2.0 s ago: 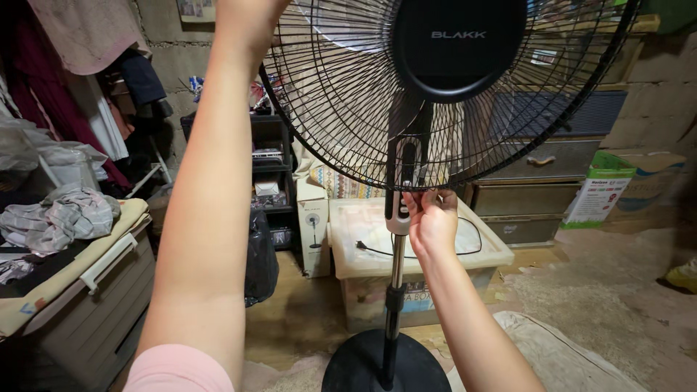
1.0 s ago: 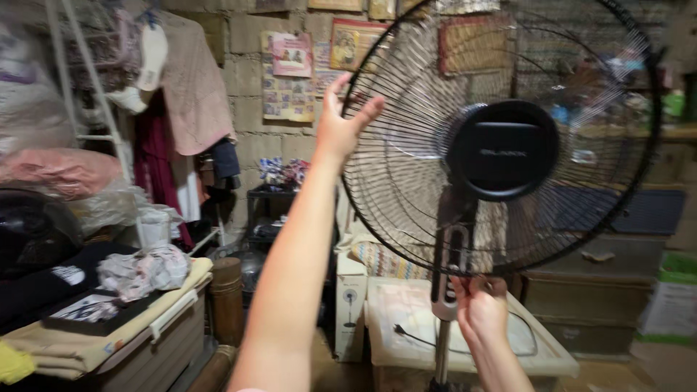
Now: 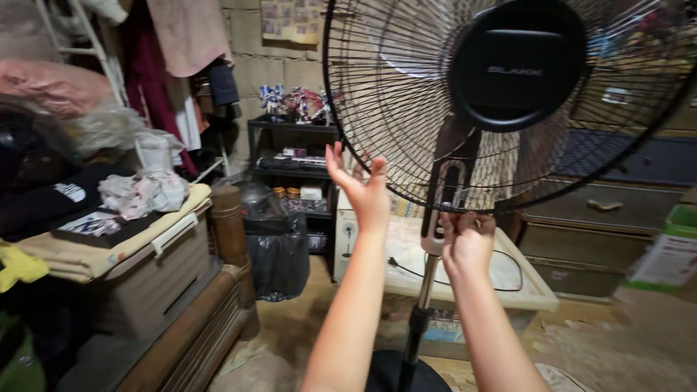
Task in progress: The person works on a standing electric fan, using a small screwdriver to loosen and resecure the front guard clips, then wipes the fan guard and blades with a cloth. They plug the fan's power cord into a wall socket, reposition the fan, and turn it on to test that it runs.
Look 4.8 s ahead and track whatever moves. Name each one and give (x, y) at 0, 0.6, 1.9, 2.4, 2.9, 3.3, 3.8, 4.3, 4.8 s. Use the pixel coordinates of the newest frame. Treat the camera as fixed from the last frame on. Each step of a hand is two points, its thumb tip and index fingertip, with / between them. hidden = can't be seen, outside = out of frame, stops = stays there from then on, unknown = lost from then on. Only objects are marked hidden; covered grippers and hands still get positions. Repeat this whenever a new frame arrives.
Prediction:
left hand: (383, 157)/(328, 146) (398, 158)/(338, 149) (432, 199)/(416, 167) (423, 196)/(407, 170) (421, 195)/(415, 169) (419, 193)/(410, 165) (428, 196)/(413, 167) (433, 205)/(422, 176) (452, 206)/(454, 209)
right hand: (469, 211)/(474, 211) (475, 212)/(479, 213) (472, 217)/(477, 218) (617, 190)/(607, 175) (613, 155)/(609, 154) (615, 152)/(644, 148) (632, 154)/(651, 144) (634, 158)/(630, 145) (631, 162)/(607, 166)

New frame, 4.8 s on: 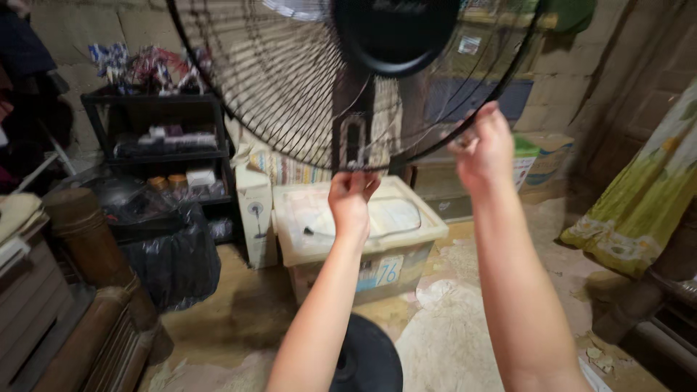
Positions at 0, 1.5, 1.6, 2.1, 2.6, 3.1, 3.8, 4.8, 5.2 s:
black standing electric fan: (354, 114) (354, 115) (355, 114) (355, 114) (354, 113) (352, 113) (356, 122) (337, 165) (337, 165)
left hand: (356, 165)/(358, 168) (401, 145)/(404, 139) (402, 144)/(405, 138) (402, 154)/(395, 139) (402, 157)/(401, 148) (400, 151)/(404, 139) (323, 176)/(298, 146) (165, 238)/(156, 226) (70, 317)/(71, 307)
right hand: (490, 103)/(473, 108) outside outside outside outside outside (531, 48)/(533, 26) (303, 245)/(301, 245) (192, 252)/(187, 254)

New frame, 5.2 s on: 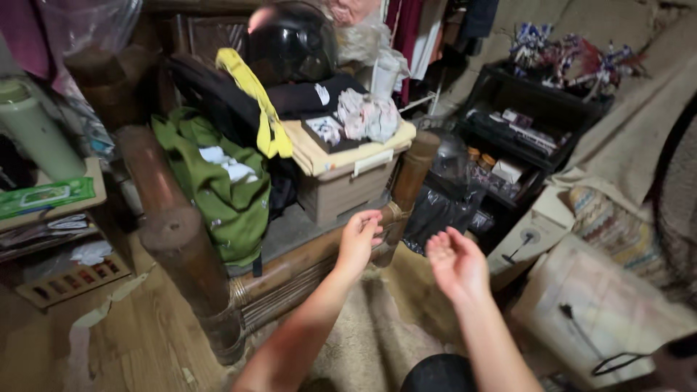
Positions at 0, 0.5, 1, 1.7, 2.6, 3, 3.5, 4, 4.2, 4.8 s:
crumpled pale gray cloth: (367, 114) (367, 114) (367, 114) (376, 110) (398, 122) (405, 130) stops
left hand: (376, 213)/(380, 208) (351, 207)/(355, 204) (342, 154)/(347, 156) (352, 151)/(351, 127) (365, 148)/(364, 151) (348, 151)/(351, 150) (338, 145)/(340, 144) (350, 139)/(354, 138) (356, 135)/(360, 134) (352, 137)/(353, 137)
right hand: (458, 233)/(454, 232) (446, 179)/(438, 178) (409, 163)/(408, 167) (404, 112)/(405, 112) (413, 144)/(416, 132) (358, 172)/(356, 170) (352, 177)/(354, 176) (357, 152)/(352, 154) (365, 151)/(362, 153) (365, 135)/(358, 140)

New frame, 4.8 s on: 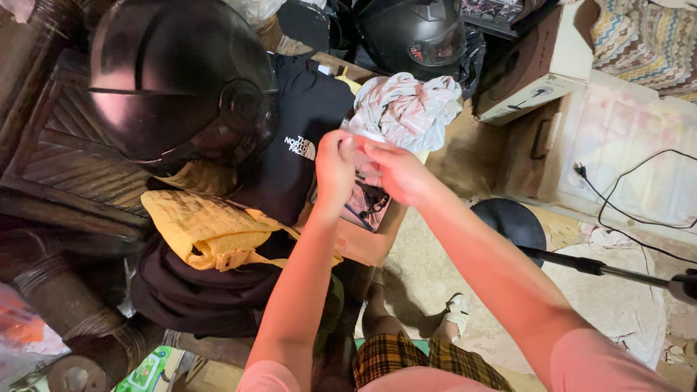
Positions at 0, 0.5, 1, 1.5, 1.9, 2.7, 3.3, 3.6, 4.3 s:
small black-handled screwdriver: hidden (348, 164) (434, 237) (539, 325) outside (690, 340) outside outside outside
tiny silver screw: hidden hidden hidden hidden hidden (652, 324) (678, 318) (694, 314) outside
left hand: (347, 139)/(346, 135) (322, 161)/(329, 158) (341, 163)/(350, 162) (511, 270)/(512, 271) (615, 369)/(610, 373) (647, 317)/(644, 320) outside (695, 304)/outside outside
right hand: (372, 146)/(359, 141) (349, 162)/(345, 154) (370, 158)/(366, 149) (531, 289)/(537, 280) outside/(630, 391) (678, 327)/(678, 321) outside (694, 321)/outside outside

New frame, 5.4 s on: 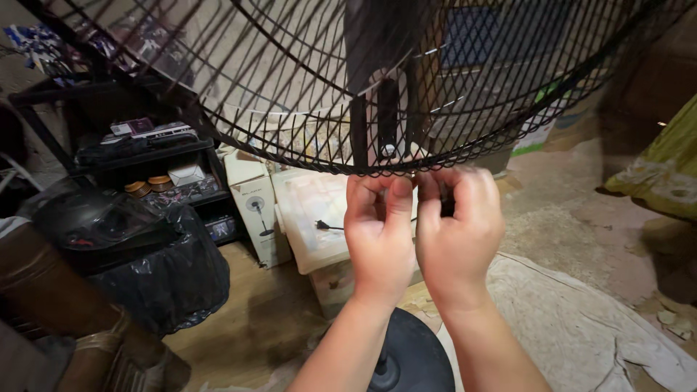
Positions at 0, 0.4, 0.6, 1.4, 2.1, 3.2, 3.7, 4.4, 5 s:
small black-handled screwdriver: (446, 203) (460, 194) (450, 196) (463, 194) (458, 199) (470, 190) (452, 200) (436, 195) (450, 186)
left hand: (404, 184)/(401, 186) (410, 187)/(408, 190) (409, 188)/(410, 189) (413, 188)/(413, 188) (413, 190)/(414, 190) (421, 188)/(419, 188) (389, 184)/(391, 188) (384, 172)/(386, 179) (395, 177)/(396, 186)
right hand: (428, 173)/(440, 180) (432, 173)/(443, 179) (431, 173)/(440, 175) (437, 175)/(443, 173) (438, 176)/(445, 180) (444, 170)/(446, 166) (422, 178)/(432, 177) (413, 169)/(424, 171) (417, 162)/(433, 153)

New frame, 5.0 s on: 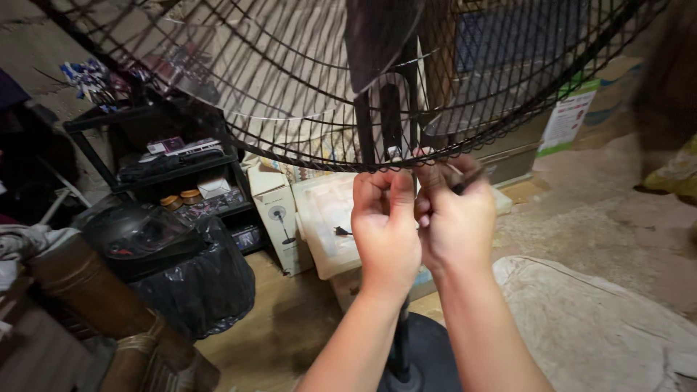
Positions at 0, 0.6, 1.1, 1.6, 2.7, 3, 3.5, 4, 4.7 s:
black standing electric fan: (387, 78) (405, 87) (412, 86) (415, 88) (402, 89) (403, 84) stops
small black-handled screwdriver: (462, 186) (481, 183) (495, 189) (495, 190) (494, 202) (505, 196) (481, 199) (479, 198) (472, 183)
left hand: (405, 179)/(407, 187) (438, 176)/(442, 163) (445, 174)/(446, 157) (450, 183)/(455, 169) (448, 177)/(444, 160) (448, 173)/(441, 159) (437, 174)/(444, 169) (434, 173)/(439, 165) (439, 172)/(443, 169)
right hand: (426, 164)/(443, 154) (450, 178)/(456, 176) (460, 182)/(466, 181) (465, 185)/(470, 178) (470, 204)/(469, 192) (488, 216)/(492, 181) (473, 208)/(485, 193) (466, 201)/(474, 181) (472, 200)/(486, 182)

